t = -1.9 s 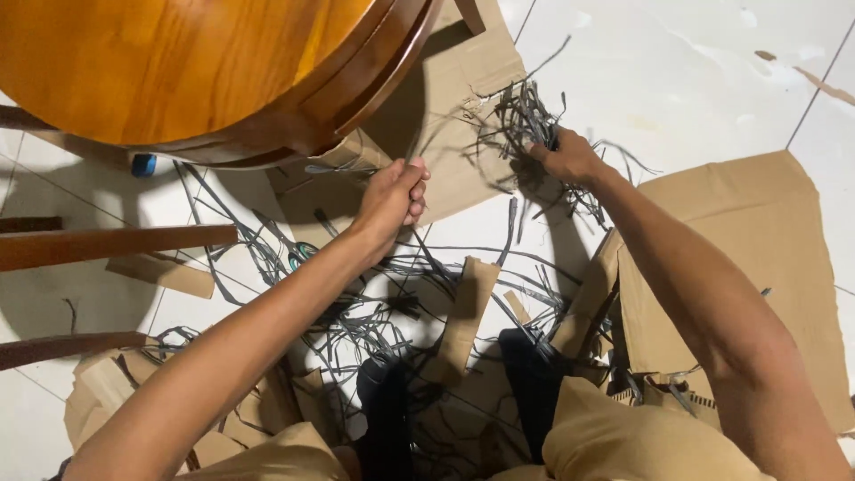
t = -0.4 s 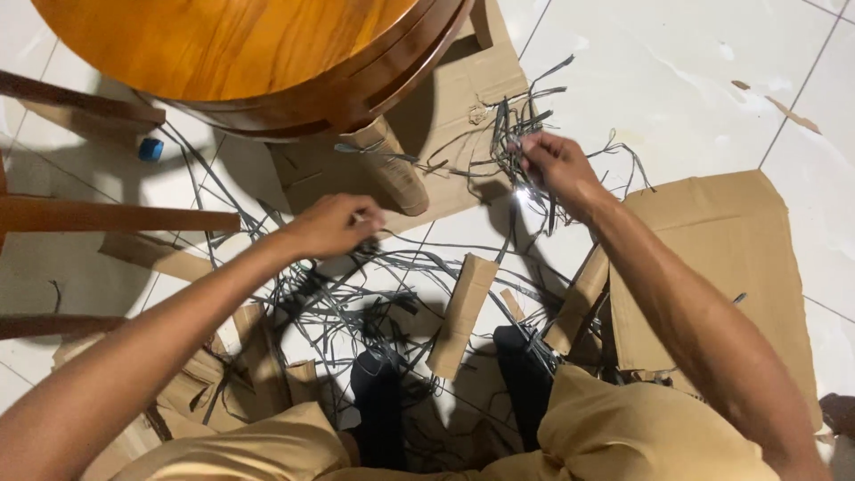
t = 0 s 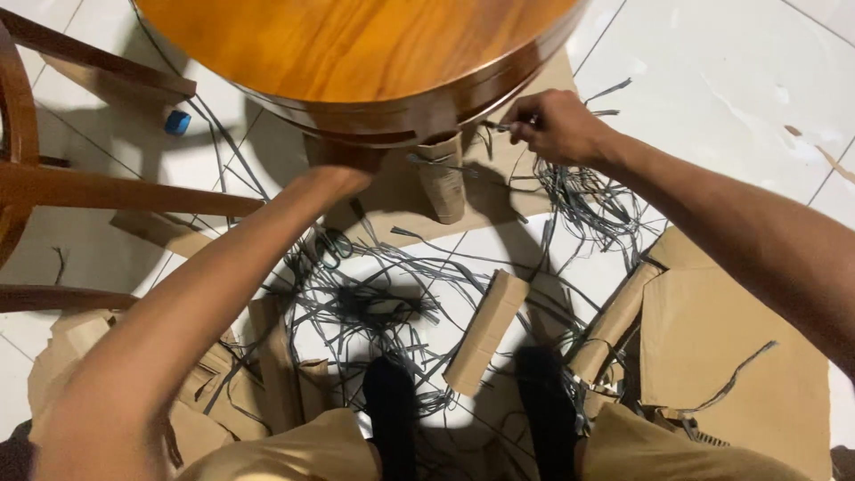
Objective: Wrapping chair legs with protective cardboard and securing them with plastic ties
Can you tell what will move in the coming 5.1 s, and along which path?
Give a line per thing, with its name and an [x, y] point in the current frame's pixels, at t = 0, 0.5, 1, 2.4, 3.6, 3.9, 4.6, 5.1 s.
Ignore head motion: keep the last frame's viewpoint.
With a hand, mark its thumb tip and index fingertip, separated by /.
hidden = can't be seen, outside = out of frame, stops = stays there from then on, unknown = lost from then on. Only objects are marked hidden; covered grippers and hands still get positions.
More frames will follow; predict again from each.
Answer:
black plastic tie strip: [492, 126] [474, 145] [459, 168] [427, 196] [444, 179] [450, 185] [460, 196] [455, 191]
left hand: [373, 166]/[383, 151] [410, 157]/[403, 157] [391, 190]/[395, 189] [435, 205]/[435, 193] [390, 184]/[404, 188] [386, 176]/[396, 182] [415, 190]/[420, 180] [400, 192]/[406, 183]
right hand: [512, 134]/[507, 134] [488, 144]/[489, 147] [485, 202]/[476, 190] [436, 216]/[438, 213] [473, 219]/[463, 225] [502, 197]/[494, 200] [506, 120]/[504, 124] [538, 136]/[536, 138]

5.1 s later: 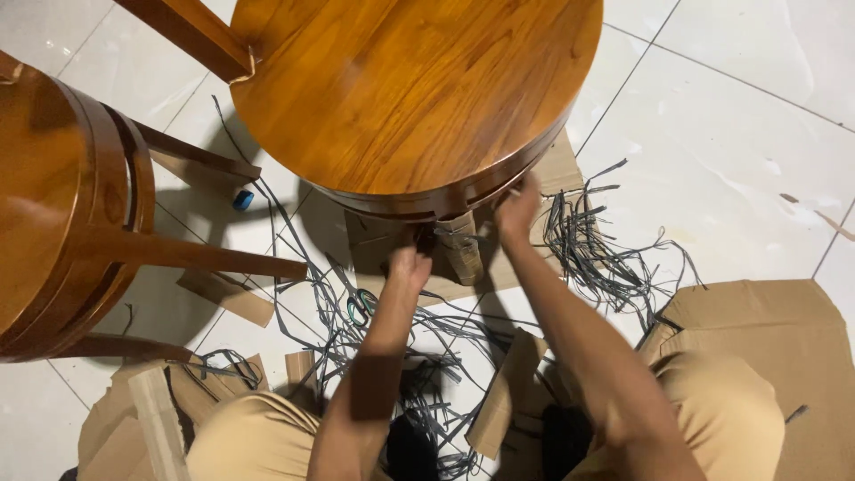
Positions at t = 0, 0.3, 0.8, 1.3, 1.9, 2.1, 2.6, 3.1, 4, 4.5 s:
black plastic tie strip: [461, 235] [447, 247] [454, 216] [471, 234] [462, 235] [447, 237] [452, 273] [445, 269] [448, 259] [452, 257]
left hand: [413, 238]/[418, 230] [400, 253]/[409, 245] [376, 243]/[389, 233] [366, 205]/[373, 208] [356, 240]/[352, 233] [386, 272]/[370, 269] [452, 313]/[454, 305] [463, 306]/[461, 298] [438, 257]/[435, 258] [451, 251]/[456, 262]
right hand: [529, 187]/[528, 188] [458, 259]/[456, 248] [498, 239]/[495, 240] [519, 214]/[513, 209] [517, 227]/[515, 230] [479, 250]/[474, 250] [459, 259]/[455, 256] [448, 279]/[439, 264] [460, 270]/[451, 263] [453, 268]/[448, 270]

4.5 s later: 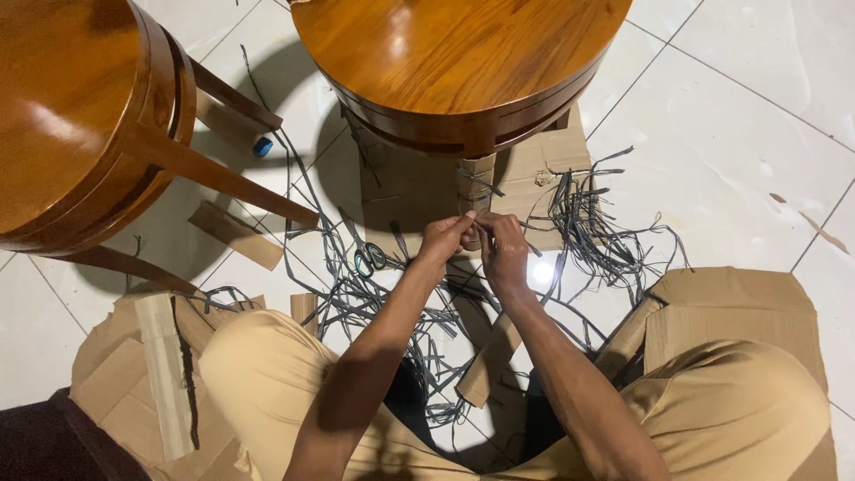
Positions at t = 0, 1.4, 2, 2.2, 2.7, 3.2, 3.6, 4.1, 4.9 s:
black plastic tie strip: [474, 218] [472, 203] stops
left hand: [471, 216]/[474, 227] [433, 196]/[432, 198] [463, 204]/[453, 209] [461, 203]/[458, 205] [457, 206]/[441, 218] [460, 210]/[457, 206] [449, 207]/[447, 205] [450, 215]/[450, 213] [470, 208]/[461, 211]
right hand: [477, 223]/[473, 223] [514, 205]/[514, 210] [492, 203]/[489, 202] [499, 195]/[492, 197] [503, 223]/[508, 229] [482, 209]/[484, 210] [488, 209]/[478, 213] [475, 217]/[471, 216] [466, 216]/[467, 220]

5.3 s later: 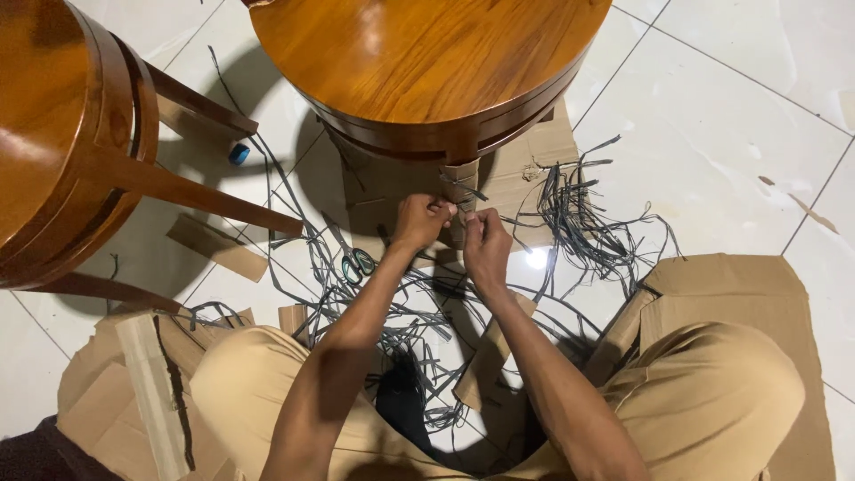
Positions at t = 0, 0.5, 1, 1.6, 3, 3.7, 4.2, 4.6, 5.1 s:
black plastic tie strip: hidden hidden hidden hidden [516, 220] [475, 182] [469, 207] [458, 238] [452, 241]
left hand: [452, 212]/[450, 212] [455, 214]/[456, 215] [455, 216]/[454, 211] [454, 215]/[453, 207] [424, 219]/[415, 208] [424, 212]/[415, 202] [438, 211]/[421, 218] [438, 229]/[442, 233] [454, 236]/[454, 235]
right hand: [473, 218]/[469, 224] [457, 223]/[451, 234] [465, 218]/[458, 220] [466, 210]/[463, 222] [510, 240]/[517, 238] [479, 181]/[473, 179] [478, 194]/[474, 195] [484, 228]/[479, 233] [452, 256]/[445, 256]

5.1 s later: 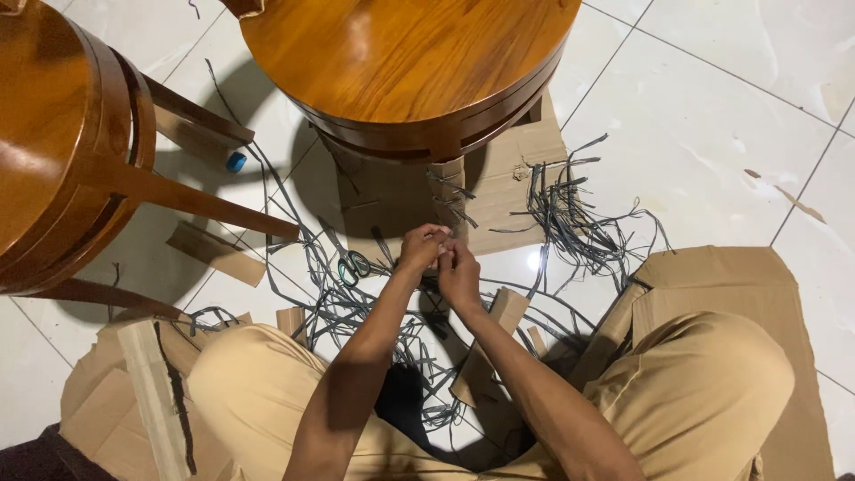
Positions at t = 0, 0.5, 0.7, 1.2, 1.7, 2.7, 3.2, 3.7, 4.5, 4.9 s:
left hand: [449, 233]/[449, 232] [448, 231]/[447, 230] [448, 235]/[448, 230] [447, 235]/[447, 233] [443, 221]/[445, 220] [449, 229]/[447, 237] [449, 235]/[445, 237] [431, 227]/[430, 226] stops
right hand: [446, 250]/[440, 251] [444, 239]/[458, 242] [445, 235]/[461, 230] [446, 239]/[451, 249] [465, 229]/[453, 236] [453, 229]/[448, 236] [459, 228]/[455, 234] [459, 228]/[460, 230] [450, 228]/[454, 229] [450, 228]/[450, 224]

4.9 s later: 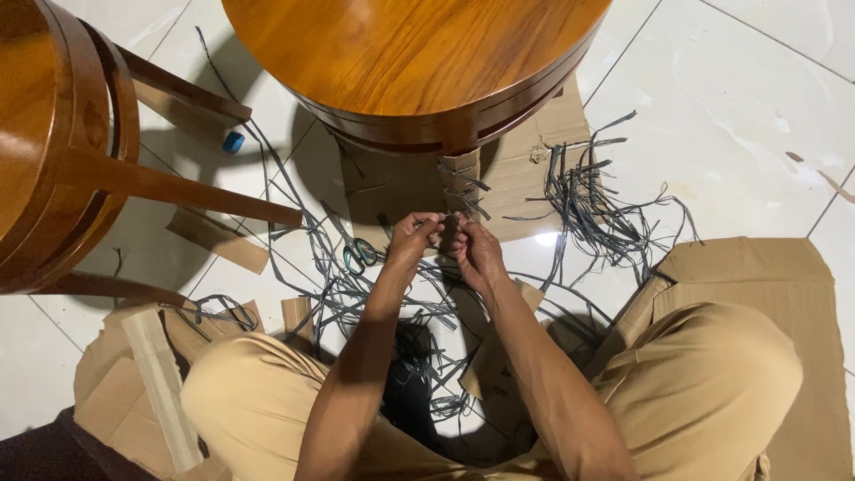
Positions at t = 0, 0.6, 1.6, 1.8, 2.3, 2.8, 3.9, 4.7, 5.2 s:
black plastic tie strip: [450, 218] [450, 217] [454, 219] [456, 219] [452, 219] [457, 222] [451, 221] [455, 214] [473, 215]
left hand: [436, 217]/[434, 215] [435, 218]/[433, 217] [433, 223]/[453, 212] [434, 228]/[453, 216] [443, 222]/[452, 220] [443, 223]/[454, 219] [440, 224]/[444, 218] [419, 215]/[418, 217] [593, 269]/[589, 263]
right hand: [459, 221]/[459, 217] [464, 216]/[463, 221] [463, 227]/[464, 224] [466, 224]/[465, 221] [458, 225]/[457, 220] [463, 222]/[466, 228] [462, 222]/[447, 230] [486, 214]/[485, 214] [485, 218]/[483, 218]

